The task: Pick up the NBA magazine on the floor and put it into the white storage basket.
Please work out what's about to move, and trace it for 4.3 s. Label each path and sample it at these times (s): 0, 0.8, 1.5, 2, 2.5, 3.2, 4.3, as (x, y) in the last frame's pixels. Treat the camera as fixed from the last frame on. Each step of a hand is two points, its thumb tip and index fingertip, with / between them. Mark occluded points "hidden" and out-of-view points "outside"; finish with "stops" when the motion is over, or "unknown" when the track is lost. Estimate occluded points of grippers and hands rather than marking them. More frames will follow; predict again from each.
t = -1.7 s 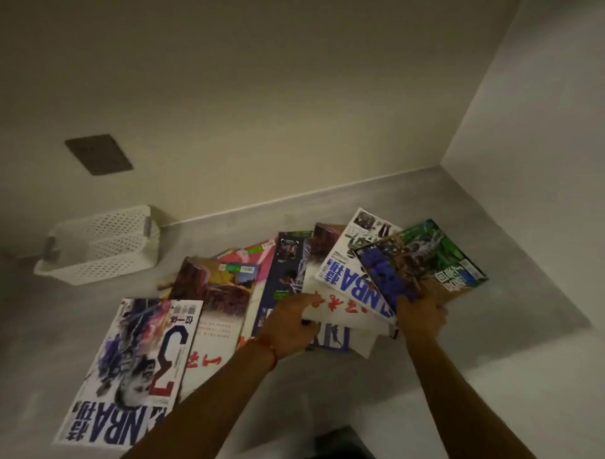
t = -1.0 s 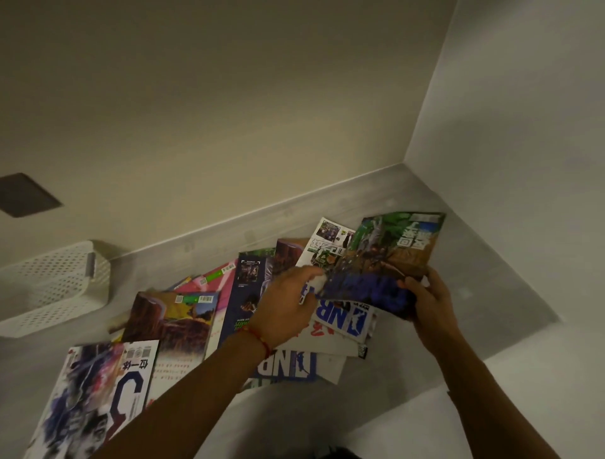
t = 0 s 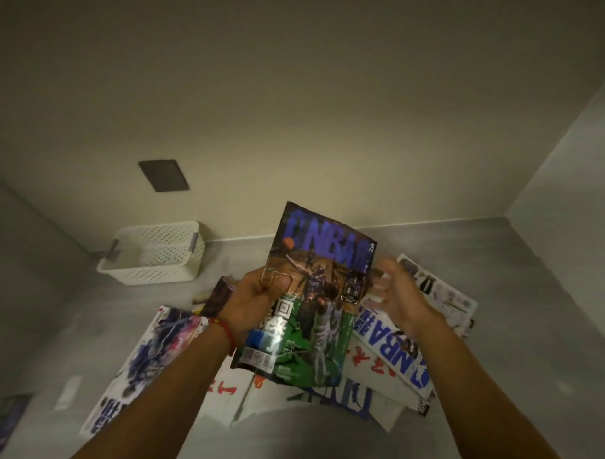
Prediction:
NBA magazine with green and brown cover: (307, 295) (121, 216) (143, 218) (134, 210) stops
white NBA magazine with large 3: (147, 360) (147, 360) (147, 360) (147, 360) (152, 382) (136, 372) (173, 295)
left hand: (289, 281)/(296, 276) (64, 228)/(72, 227) (99, 229)/(104, 225) (104, 230)/(106, 209) (128, 371)/(132, 358) (126, 340)/(118, 309) (124, 325)/(127, 307)
right hand: (377, 257)/(364, 263) (147, 201)/(153, 200) (164, 201)/(169, 211) (155, 222)/(141, 211) (209, 347)/(220, 330) (172, 324)/(164, 306) (224, 297)/(227, 272)

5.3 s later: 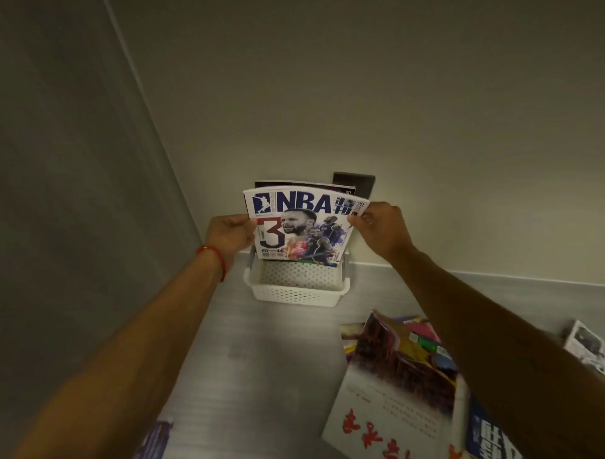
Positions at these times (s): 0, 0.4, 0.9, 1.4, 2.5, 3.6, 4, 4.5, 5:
white NBA magazine with large 3: (302, 225) (301, 230) (313, 235) (313, 235) (313, 235) (313, 235) (313, 235) hidden hidden
white NBA magazine with several players: (588, 348) (588, 348) (588, 348) outside outside (304, 209) (299, 232) (296, 224) (269, 213)
left hand: (257, 222)/(257, 219) (265, 232)/(259, 222) (332, 260)/(333, 251) (495, 410)/(515, 395) outside (264, 205)/(263, 209) (259, 223)/(263, 232) (278, 236)/(258, 216) (427, 369)/(444, 353)
right hand: (349, 216)/(353, 216) (348, 225)/(344, 227) (391, 303)/(386, 295) outside outside (363, 208)/(363, 205) (344, 227)/(345, 232) (347, 251)/(348, 233) (534, 401)/(538, 394)

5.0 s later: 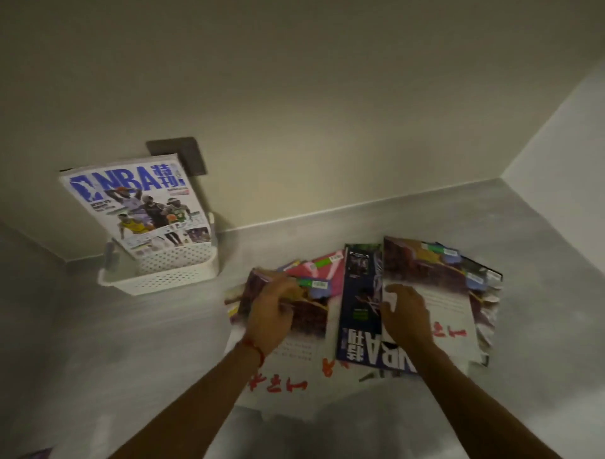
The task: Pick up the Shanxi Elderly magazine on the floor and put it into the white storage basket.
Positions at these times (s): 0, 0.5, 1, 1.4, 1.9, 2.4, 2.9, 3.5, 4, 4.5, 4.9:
Shanxi Elderly magazine with autumn forest cover: (432, 298) (432, 296) (429, 293) (447, 278) (380, 271) (166, 233) (129, 208) (143, 208) stops
dark blue NBA Wolves magazine: (367, 312) (367, 312) (367, 312) (367, 312) (367, 312) (367, 312) (367, 312) (367, 312) (367, 312) (393, 314) (410, 270)
left hand: (285, 307)/(298, 287) (369, 341)/(370, 321) (365, 350)/(367, 317) (378, 325)/(381, 288) (338, 254)/(344, 231) (123, 224)/(119, 205) (75, 212)/(81, 212) (113, 231)/(106, 218) (306, 325)/(316, 303) (347, 350)/(350, 312) (378, 259)/(377, 205)
right hand: (381, 301)/(386, 293) (449, 333)/(481, 324) (434, 333)/(475, 329) (470, 298)/(470, 289) (384, 221)/(380, 195) (222, 215)/(232, 220) (169, 181)/(178, 187) (216, 238)/(208, 223) (411, 307)/(415, 302) (418, 331)/(428, 325) (419, 255)/(410, 247)

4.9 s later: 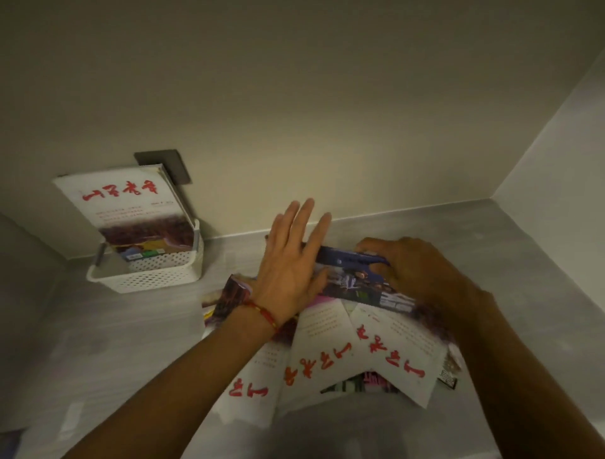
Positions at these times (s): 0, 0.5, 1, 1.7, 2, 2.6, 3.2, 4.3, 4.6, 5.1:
dark blue NBA Wolves magazine: (354, 279) (226, 271) (116, 230) (146, 212) (146, 221) (131, 213) stops
Shanxi Elderly magazine with autumn forest cover: (402, 345) (402, 345) (402, 345) (402, 345) (402, 345) (402, 345) (402, 319) (201, 280) (125, 240) (109, 207)
left hand: (327, 266)/(325, 216) (196, 268)/(199, 255) (63, 234)/(70, 223) (90, 222)/(95, 221) (96, 234)/(91, 227) (195, 316)/(204, 299) (301, 368)/(311, 332) (185, 266)/(191, 257) (99, 239)/(101, 224) (71, 215)/(74, 214)
right hand: (366, 265)/(360, 257) (300, 215)/(311, 216) (161, 204)/(166, 207) (179, 201)/(183, 205) (179, 208)/(177, 214) (293, 302)/(292, 291) (417, 354)/(437, 352) (279, 242)/(278, 248) (182, 231)/(177, 237) (142, 190)/(157, 193)

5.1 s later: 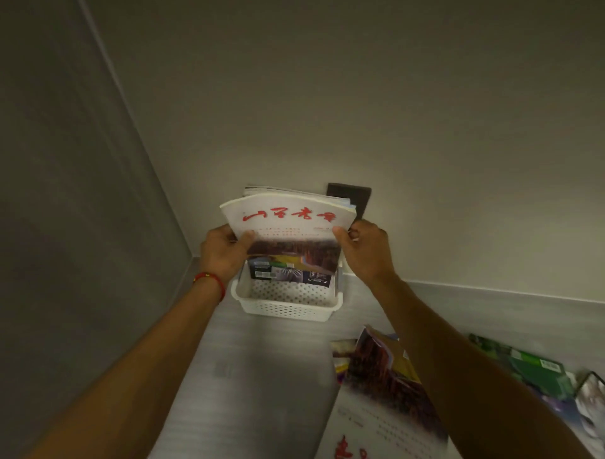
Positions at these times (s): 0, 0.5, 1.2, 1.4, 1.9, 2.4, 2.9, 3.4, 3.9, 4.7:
Shanxi Elderly magazine with autumn forest cover: (383, 402) (383, 402) (401, 425) (404, 439) (540, 437) (462, 357) (398, 363) (316, 252) (285, 235) (319, 257)
left hand: (251, 233)/(249, 229) (258, 256)/(253, 236) (367, 433)/(358, 390) (372, 442)/(364, 402) (475, 389)/(470, 365) (386, 363)/(391, 364) (313, 371)/(318, 362) (253, 284)/(259, 278) (252, 240)/(256, 233) (282, 331)/(288, 306)
right hand: (335, 226)/(340, 230) (347, 264)/(349, 246) (446, 436)/(444, 449) (448, 425)/(443, 432) (508, 378)/(487, 366) (484, 419)/(469, 390) (441, 421)/(421, 408) (353, 265)/(358, 266) (332, 242)/(330, 251) (426, 367)/(427, 350)

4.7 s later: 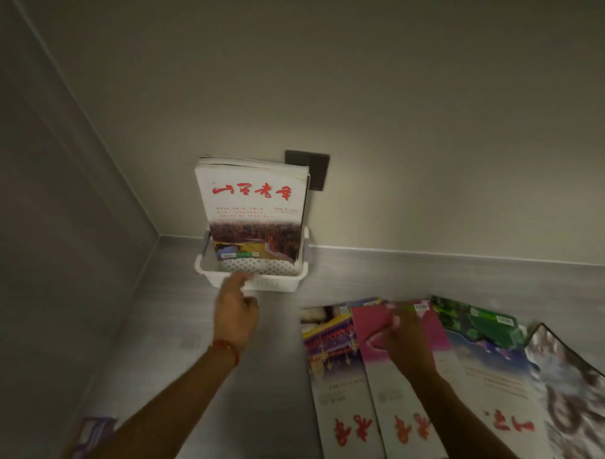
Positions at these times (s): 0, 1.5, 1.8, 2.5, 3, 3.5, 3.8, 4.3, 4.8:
Shanxi Elderly magazine with pink cover: (402, 374) (362, 317) (303, 261) (255, 213) (254, 213) (261, 226) stops
Shanxi Elderly magazine with purple lantern cover: (342, 379) (342, 379) (342, 379) (342, 379) (342, 379) (342, 379) (360, 378) (400, 383) (348, 341)
left hand: (244, 301)/(251, 277) (350, 313)/(352, 303) (253, 256)/(260, 248) (205, 209)/(211, 209) (213, 231)/(207, 218) (318, 341)/(323, 332) (344, 420)/(345, 371) (403, 376)/(400, 320) (324, 321)/(327, 313)
right hand: (387, 328)/(388, 312) (453, 304)/(423, 296) (363, 263)/(363, 266) (298, 205)/(299, 204) (295, 229)/(294, 212) (414, 353)/(410, 346) (400, 404)/(408, 381) (424, 363)/(406, 346) (441, 290)/(429, 293)

